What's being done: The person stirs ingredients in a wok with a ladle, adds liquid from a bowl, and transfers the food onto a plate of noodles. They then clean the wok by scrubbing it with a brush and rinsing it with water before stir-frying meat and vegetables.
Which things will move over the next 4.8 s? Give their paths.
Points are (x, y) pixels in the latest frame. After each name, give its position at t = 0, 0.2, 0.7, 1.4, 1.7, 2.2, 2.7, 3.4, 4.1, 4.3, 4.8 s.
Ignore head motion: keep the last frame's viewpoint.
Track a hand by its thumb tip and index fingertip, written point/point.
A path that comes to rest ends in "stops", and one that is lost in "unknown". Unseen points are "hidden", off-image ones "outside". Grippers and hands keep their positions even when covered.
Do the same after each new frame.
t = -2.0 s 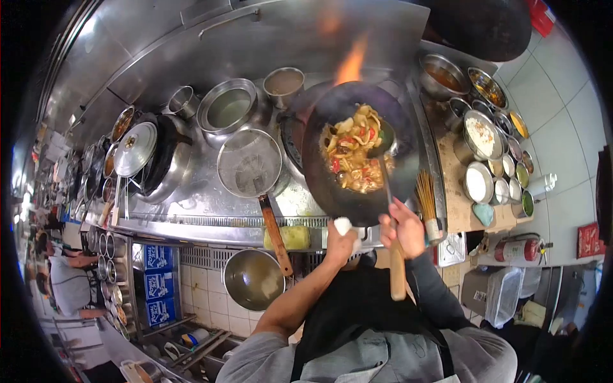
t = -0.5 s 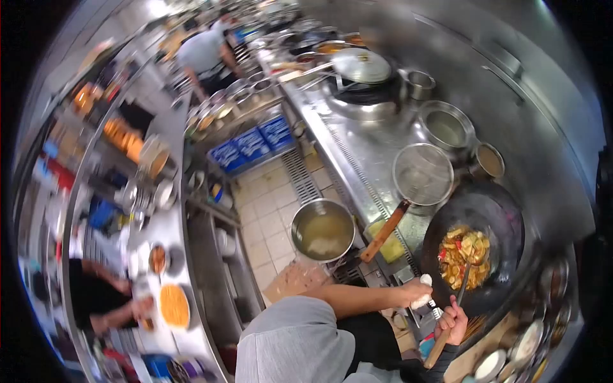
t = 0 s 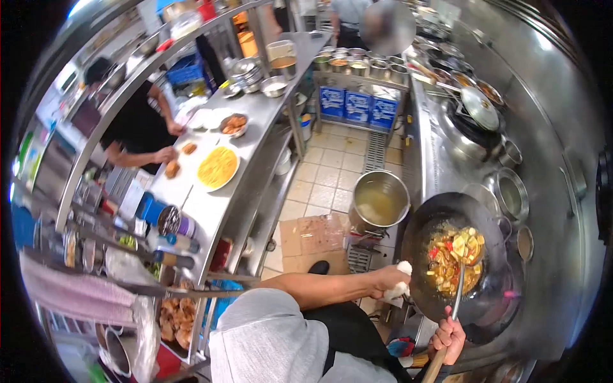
black wok: (454, 259) (401, 228) (267, 174) (260, 170) (262, 169) (263, 162) (293, 187) (256, 164) (261, 169) (256, 167) (268, 168)
metal ladle with wooden handle: (457, 299) (423, 274) (242, 175) (213, 171) (221, 168) (262, 169) (301, 217) (256, 182) (215, 171) (215, 170) (293, 175)
white cloth: (401, 280) (351, 268) (253, 224) (251, 214) (252, 214) (243, 215) (275, 228) (238, 215) (250, 217) stops
left hand: (409, 283)/(408, 284) (361, 270)/(364, 270) (259, 219)/(261, 218) (255, 207)/(259, 203) (255, 207)/(262, 203) (251, 212)/(253, 209) (281, 225)/(280, 225) (243, 210)/(247, 210) (255, 209)/(258, 204) (250, 207)/(255, 202) (251, 215)/(254, 211)
right hand: (453, 318)/(448, 307) (427, 295)/(417, 282) (256, 192)/(246, 188) (219, 190)/(219, 182) (235, 189)/(230, 169) (268, 195)/(268, 183) (304, 238)/(302, 234) (263, 197)/(260, 191) (225, 192)/(222, 173) (228, 190)/(223, 170) (293, 195)/(296, 187)

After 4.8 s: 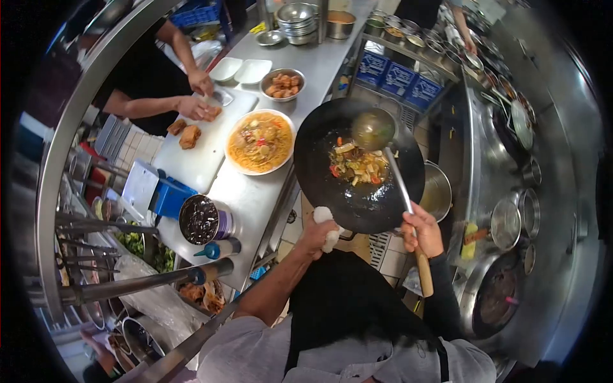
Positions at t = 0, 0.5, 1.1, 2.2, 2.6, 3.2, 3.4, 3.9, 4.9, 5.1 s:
black wok: (359, 166) (382, 197) (375, 188) (356, 168) (346, 170) (358, 172) (364, 174) (383, 192) (379, 199) (376, 204)
metal ladle with wooden handle: (401, 188) (383, 230) (435, 227) (315, 170) (290, 165) (310, 165) (364, 176) (395, 220) (386, 235) (397, 242)
white cloth: (327, 227) (351, 240) (339, 246) (327, 221) (320, 224) (327, 226) (330, 230) (352, 237) (345, 235) (330, 240)
left hand: (337, 226)/(336, 219) (359, 237)/(357, 236) (350, 244)/(348, 238) (339, 218)/(341, 213) (334, 216)/(336, 207) (339, 222)/(340, 214) (341, 228)/(340, 225) (360, 234)/(357, 229) (353, 234)/(348, 226) (341, 239)/(338, 236)
right hand: (405, 216)/(401, 202) (393, 243)/(385, 239) (432, 247)/(429, 236) (335, 196)/(326, 184) (308, 196)/(304, 164) (323, 197)/(322, 172) (379, 208)/(369, 191) (396, 240)/(393, 229) (399, 262)/(390, 248) (416, 266)/(405, 255)

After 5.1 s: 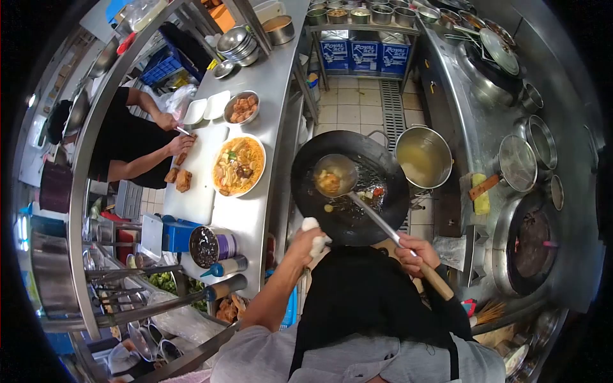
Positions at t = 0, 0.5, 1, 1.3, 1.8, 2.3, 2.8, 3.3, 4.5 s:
black wok: (350, 188) (344, 177) (343, 183) (331, 175) (309, 174) (316, 169) (332, 170) (328, 176) (309, 171)
metal ladle with wooden handle: (377, 220) (400, 215) (361, 222) (307, 193) (252, 182) (299, 171) (382, 210) (355, 195) (245, 180)
white cloth: (313, 236) (318, 218) (320, 222) (315, 221) (304, 223) (301, 224) (318, 218) (311, 224) (298, 212)
left hand: (323, 231)/(321, 229) (325, 218)/(324, 213) (327, 218)/(326, 215) (321, 217)/(322, 215) (307, 212)/(307, 206) (309, 220)/(308, 217) (325, 214)/(323, 208) (318, 219)/(316, 216) (307, 206)/(309, 201)
right hand: (404, 240)/(392, 231) (409, 230)/(405, 221) (384, 239)/(372, 231) (327, 220)/(321, 202) (277, 205)/(261, 180) (327, 197)/(314, 185) (389, 228)/(389, 210) (380, 218)/(366, 209) (276, 211)/(260, 184)

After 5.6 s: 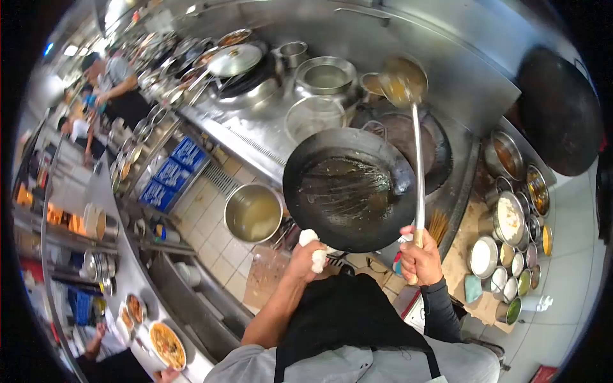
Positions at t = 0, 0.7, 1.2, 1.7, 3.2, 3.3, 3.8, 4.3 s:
black wok: (350, 190) (390, 148) (396, 146) (398, 147) stops
metal ladle with wooden handle: (420, 168) (379, 93) (333, 77) (328, 81) (313, 85) (306, 80) (344, 89) (396, 170)
white cloth: (313, 249) (361, 185) (370, 183) (369, 182) (282, 199) (276, 202) (299, 157) (377, 188)
left hand: (322, 244)/(321, 244) (370, 183)/(370, 182) (377, 181)/(374, 183) (377, 180)/(374, 183) (286, 199)/(288, 191) (280, 202)/(283, 194) (293, 143)/(315, 152) (375, 167)/(399, 182)
right hand: (404, 247)/(403, 229) (390, 111)/(393, 104) (342, 94)/(344, 93) (342, 94)/(335, 92) (305, 95)/(306, 97) (302, 82)/(306, 83) (351, 108)/(346, 106) (390, 207)/(386, 207)

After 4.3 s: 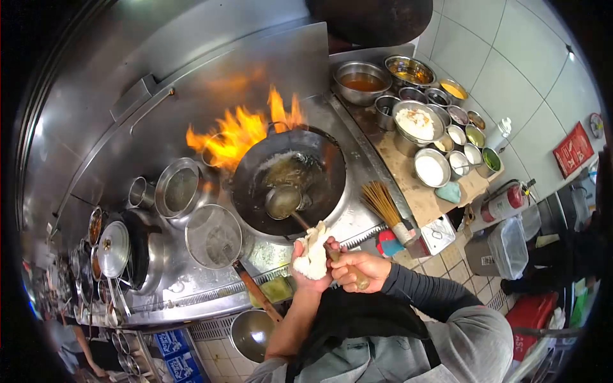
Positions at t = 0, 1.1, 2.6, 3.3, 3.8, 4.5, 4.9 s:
metal ladle with wooden handle: (308, 228) (288, 236) (250, 285) (240, 288) (239, 281) (246, 275) (246, 278)
white cloth: (312, 254) (267, 287) (282, 329) (270, 324) (257, 317) (280, 309) (280, 320)
bamboo wok brush: (388, 211) (278, 177) (314, 193) (271, 179) (270, 182) (303, 206) (280, 216)
left hand: (292, 242)/(320, 228) (255, 282)/(273, 273) (288, 327)/(273, 326) (266, 324)/(266, 315) (246, 317)/(257, 306) (273, 305)/(276, 299) (281, 315)/(277, 313)
right hand: (338, 259)/(335, 262) (301, 191)/(292, 177) (323, 191)/(320, 184) (286, 189)/(289, 183) (287, 193)/(290, 186) (312, 207)/(309, 197) (291, 214)/(290, 204)

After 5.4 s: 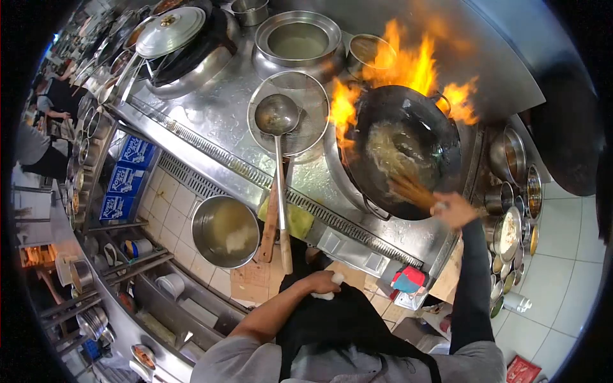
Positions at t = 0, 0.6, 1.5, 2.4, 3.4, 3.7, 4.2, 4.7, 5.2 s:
metal ladle with wooden handle: (281, 182) (281, 182) (280, 176) (379, 195) (373, 193) (370, 196) (368, 195) (339, 175) (249, 160)
white cloth: (329, 285) (358, 278) (264, 244) (374, 246) (357, 246) (349, 240) (346, 240) (328, 265) (264, 260)
bamboo wok brush: (418, 193) (419, 142) (421, 151) (448, 177) (428, 160) (424, 146) (427, 147) (443, 147) (433, 134)
left hand: (340, 288)/(336, 281) (353, 281)/(354, 275) (251, 240)/(281, 234) (380, 235)/(391, 249) (359, 233)/(370, 247) (345, 223)/(367, 240) (343, 223)/(365, 241) (335, 276)/(325, 253) (274, 270)/(260, 259)
right hand: (428, 206)/(429, 192) (422, 168)/(428, 159) (430, 175)/(430, 170) (446, 210)/(451, 196) (427, 190)/(428, 180) (427, 185)/(428, 167) (427, 177)/(431, 160) (443, 184)/(453, 168) (431, 163)/(434, 156)

